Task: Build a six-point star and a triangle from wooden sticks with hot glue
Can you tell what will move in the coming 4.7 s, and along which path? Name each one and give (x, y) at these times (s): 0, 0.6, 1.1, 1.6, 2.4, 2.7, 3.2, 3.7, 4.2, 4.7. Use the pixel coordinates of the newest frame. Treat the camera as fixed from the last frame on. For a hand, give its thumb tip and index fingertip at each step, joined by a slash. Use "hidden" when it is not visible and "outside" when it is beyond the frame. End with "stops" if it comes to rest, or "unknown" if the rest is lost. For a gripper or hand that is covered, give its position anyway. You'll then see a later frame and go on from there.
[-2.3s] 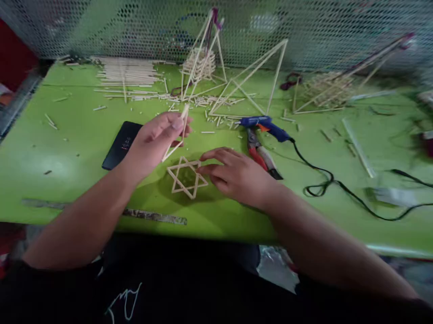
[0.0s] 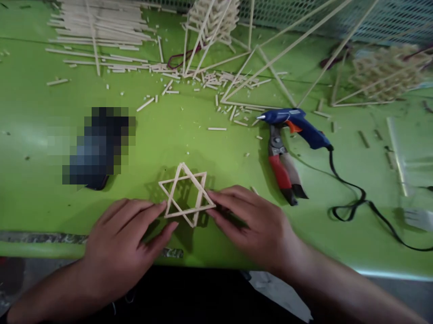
small wooden stick triangle: (187, 196) (189, 197) (188, 197) (188, 195) (185, 200) (186, 202) (190, 203) (191, 196) (194, 202) (190, 197)
blue hot glue gun: (294, 121) (294, 121) (294, 121) (294, 121) (286, 116) (304, 114) (380, 138) (342, 194) (287, 194) (282, 191)
left hand: (172, 222)/(168, 209) (169, 215)/(172, 212) (166, 218)/(171, 219) (165, 215)/(169, 210) (152, 216)/(162, 208) (161, 218)/(175, 207) (180, 211)/(168, 167) (194, 211)/(191, 169) (187, 220)/(206, 214) (168, 220)/(182, 220)
right hand: (211, 208)/(200, 197) (215, 209)/(202, 197) (214, 209)/(203, 196) (214, 208)/(203, 197) (294, 135)/(299, 132) (298, 138)/(300, 134) (310, 184)/(310, 161) (321, 217)/(289, 220) (272, 221)/(253, 213) (263, 213)/(252, 216)

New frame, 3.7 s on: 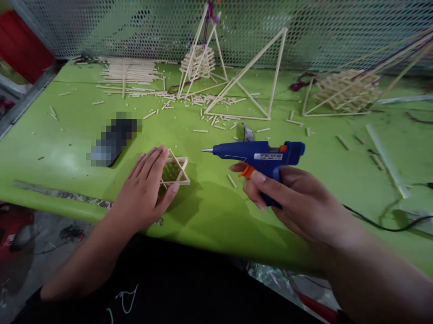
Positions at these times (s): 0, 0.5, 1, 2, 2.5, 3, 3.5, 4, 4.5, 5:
blue hot glue gun: (260, 156) (236, 165) (236, 166) (235, 169) (228, 168) stops
left hand: (174, 186)/(171, 150) (167, 188)/(177, 178) (154, 190)/(161, 184) (150, 190)/(162, 184) (146, 191)/(159, 184) (145, 193)/(160, 184) (146, 193)/(159, 185) (149, 192)/(161, 185) (150, 191)/(167, 181) (147, 190)/(166, 182)
right hand: (245, 170)/(242, 188) (220, 180)/(219, 187) (222, 183)/(218, 190) (224, 177)/(225, 195) (219, 175)/(236, 211) (218, 170)/(235, 209) (218, 170)/(234, 208) (219, 174)/(234, 208) (220, 173)/(234, 208) (220, 172)/(238, 209)

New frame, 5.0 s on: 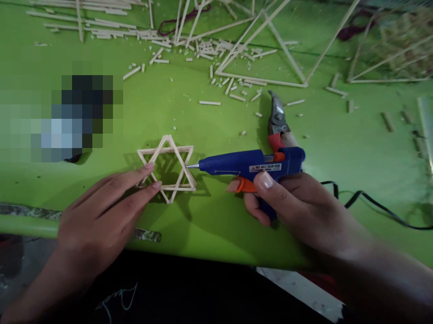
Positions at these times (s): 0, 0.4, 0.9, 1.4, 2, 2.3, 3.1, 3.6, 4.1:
blue hot glue gun: (256, 165) (257, 165) (257, 164) (261, 163) (256, 128) (242, 125) stops
left hand: (132, 196)/(161, 186) (134, 196)/(162, 185) (133, 196)/(162, 186) (133, 198)/(161, 185) (143, 192)/(141, 176) (144, 193)/(144, 180) (140, 190)/(144, 182) stops
right hand: (248, 174)/(265, 224) (247, 174)/(261, 220) (245, 175)/(259, 221) (254, 175)/(261, 222) (240, 146)/(249, 172) (256, 156)/(254, 149) (194, 186)/(191, 186) stops

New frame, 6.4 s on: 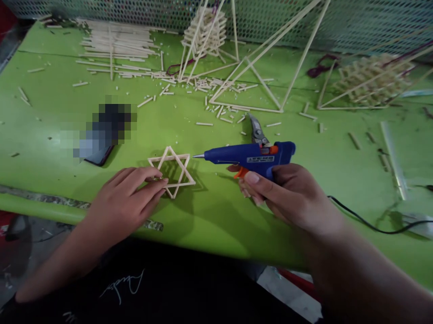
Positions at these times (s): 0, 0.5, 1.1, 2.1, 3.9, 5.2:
small wooden stick triangle: (171, 173) (169, 171) (162, 168) (157, 178) (150, 181) (167, 172)
blue hot glue gun: (253, 157) (244, 155) (248, 163) (241, 176) (249, 168) (222, 140)
left hand: (159, 189)/(167, 183) (149, 187)/(162, 183) (137, 179)/(148, 176) (128, 185)/(140, 185) (120, 187)/(131, 189) (137, 186)/(152, 182)
right hand: (241, 174)/(237, 187) (232, 173)/(224, 176) (235, 178)/(222, 181) (224, 194)/(240, 201) (229, 180)/(232, 181) (178, 166)/(172, 168)

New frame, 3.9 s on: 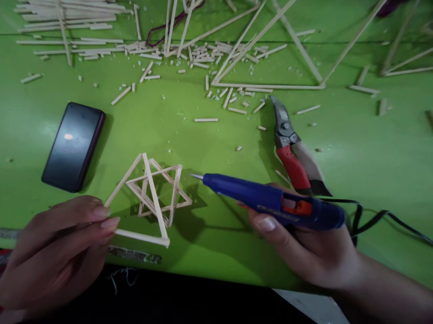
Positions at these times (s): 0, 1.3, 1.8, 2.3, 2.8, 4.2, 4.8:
small wooden stick triangle: (139, 207) (153, 208) (152, 210) (136, 199) (160, 225) (143, 190) (142, 171)
blue hot glue gun: (274, 202) (230, 149) stops
left hand: (103, 220)/(111, 231) (118, 227)/(132, 232) (117, 230)/(131, 235) (109, 222)/(113, 222) (133, 241)/(140, 249) (127, 214)/(136, 216) (136, 195)/(145, 188)
right hand: (241, 211)/(245, 208) (168, 201)/(159, 209) (183, 192)/(168, 203) (203, 193)/(195, 205) (181, 220)/(172, 200) (209, 182)/(198, 176) (187, 180)/(195, 192)

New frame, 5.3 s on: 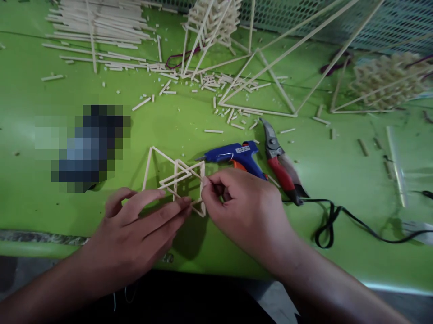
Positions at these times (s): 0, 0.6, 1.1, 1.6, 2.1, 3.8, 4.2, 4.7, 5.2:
small wooden stick triangle: (160, 171) (160, 174) (158, 175) (158, 175) (155, 176) (156, 170) (162, 184) (153, 175) (153, 175)
left hand: (170, 230)/(189, 214) (169, 228)/(187, 214) (168, 227)/(187, 214) (168, 228)/(190, 210) (167, 228)/(190, 211) (278, 264)/(245, 264) (218, 206)/(202, 210) (130, 84)/(113, 115) (172, 102)/(168, 85)
right hand: (209, 182)/(217, 199) (215, 185)/(215, 198) (209, 192)/(211, 208) (210, 202)/(213, 213) (232, 196)/(242, 223) (189, 262)/(183, 255) (186, 283)/(188, 277) (190, 274)/(191, 274) (288, 131)/(246, 139)

